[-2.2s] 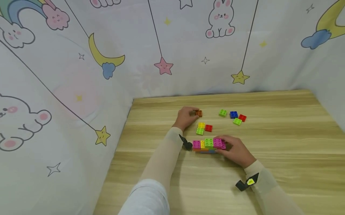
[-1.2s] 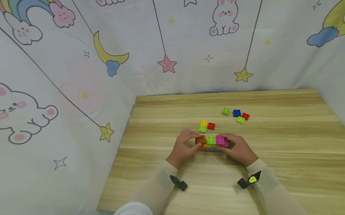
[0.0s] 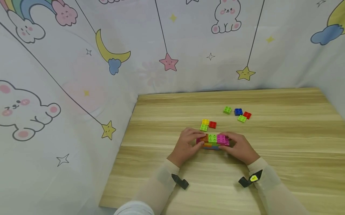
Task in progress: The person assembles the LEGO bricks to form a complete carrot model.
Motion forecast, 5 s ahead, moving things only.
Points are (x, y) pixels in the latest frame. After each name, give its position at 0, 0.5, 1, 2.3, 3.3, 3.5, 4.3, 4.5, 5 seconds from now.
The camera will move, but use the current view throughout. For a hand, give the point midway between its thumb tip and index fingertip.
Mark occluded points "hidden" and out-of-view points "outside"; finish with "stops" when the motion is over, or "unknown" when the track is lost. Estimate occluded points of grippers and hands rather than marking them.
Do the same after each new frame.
blue LEGO brick: (238, 112) (238, 112) (238, 112) (237, 111) (216, 135) (216, 135) (216, 137) (216, 136) (232, 137)
left hand: (202, 139) (202, 140) (203, 141) (200, 139) (200, 139) (200, 139) (200, 139) (200, 138) (197, 120)
right hand: (214, 141) (215, 141) (215, 141) (232, 111) (213, 138) (212, 138) (212, 137) (214, 135) (217, 142)

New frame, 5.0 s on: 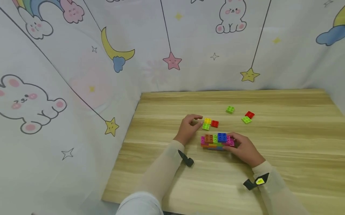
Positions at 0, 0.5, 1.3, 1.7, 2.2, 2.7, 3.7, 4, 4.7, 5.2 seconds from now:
multicolored LEGO carrot model: (217, 143) (228, 146) (226, 143) (218, 144) (216, 144) stops
lime green LEGO brick: (230, 110) (230, 110) (220, 108) (212, 136) stops
flat lime green LEGO brick: (246, 119) (246, 119) (246, 119) (246, 119) (246, 119) (246, 119) (237, 122) (225, 134) (223, 136) (223, 136)
left hand: (199, 119) (222, 110) (217, 110) (210, 135) (208, 138) (208, 139) (205, 138) stops
right hand: (219, 142) (230, 144) (228, 141) (219, 142) (216, 142) (216, 142) (231, 124) (221, 136) (218, 138) (240, 119)

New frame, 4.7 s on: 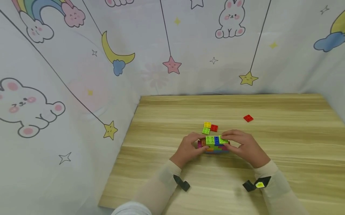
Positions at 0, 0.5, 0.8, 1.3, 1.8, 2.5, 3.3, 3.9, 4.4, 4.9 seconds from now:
flat red LEGO brick: (248, 118) (248, 118) (248, 118) (244, 120) (229, 136) stops
flat lime green LEGO brick: (206, 131) (206, 131) (206, 131) (206, 131) (206, 131) (206, 131) (206, 131) (206, 131) (205, 133) (208, 138)
left hand: (205, 142) (205, 142) (204, 142) (205, 142) (205, 142) (205, 141) (199, 131) (204, 131) (203, 133) (206, 139)
right hand: (218, 142) (239, 122) (243, 116) (238, 120) (224, 137) (223, 140) (217, 143) stops

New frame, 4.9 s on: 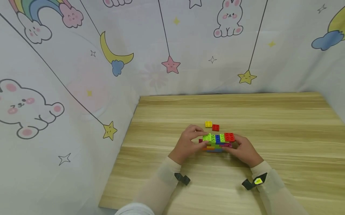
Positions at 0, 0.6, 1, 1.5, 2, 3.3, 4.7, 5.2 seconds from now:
flat yellow LEGO brick: (208, 124) (208, 124) (208, 124) (208, 124) (206, 122) (203, 136) stops
flat red LEGO brick: (216, 127) (216, 127) (216, 127) (216, 127) (216, 127) (216, 127) (216, 128) (208, 119)
left hand: (205, 138) (205, 140) (205, 136) (205, 123) (203, 122) (201, 138) (212, 126) (204, 120)

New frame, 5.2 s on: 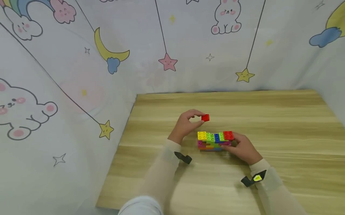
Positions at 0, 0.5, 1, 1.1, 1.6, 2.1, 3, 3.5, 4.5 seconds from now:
multicolored LEGO carrot model: (214, 145) (215, 145) (216, 145) (216, 145) (216, 144) (215, 145) (218, 145) (214, 144) (213, 129)
blue LEGO brick: (217, 138) (217, 138) hidden hidden hidden hidden hidden hidden (216, 120)
lime green LEGO brick: (212, 138) hidden hidden hidden hidden hidden hidden hidden (208, 120)
flat lime green LEGO brick: (222, 136) (222, 136) (222, 136) (222, 136) (222, 136) (222, 136) (222, 136) (221, 137) (219, 117)
flat red LEGO brick: (229, 136) (229, 136) (229, 136) (229, 136) (229, 136) (229, 136) (229, 136) (228, 136) (224, 114)
flat lime green LEGO brick: (209, 137) (209, 137) (209, 137) (209, 137) (209, 137) hidden hidden (208, 137) (206, 117)
flat yellow LEGO brick: (202, 136) (202, 136) (202, 136) (202, 136) hidden hidden hidden (201, 136) (201, 114)
flat red LEGO brick: (205, 118) (214, 134) (215, 137) (215, 136) (215, 137) (214, 137) (216, 137) (214, 137) (212, 116)
left hand: (202, 118) (211, 135) (212, 137) (212, 138) (211, 137) (210, 140) (211, 140) (199, 137) (196, 128)
right hand: (217, 141) (217, 141) (217, 141) (217, 141) (217, 141) (216, 142) (216, 141) (217, 142) (220, 128)

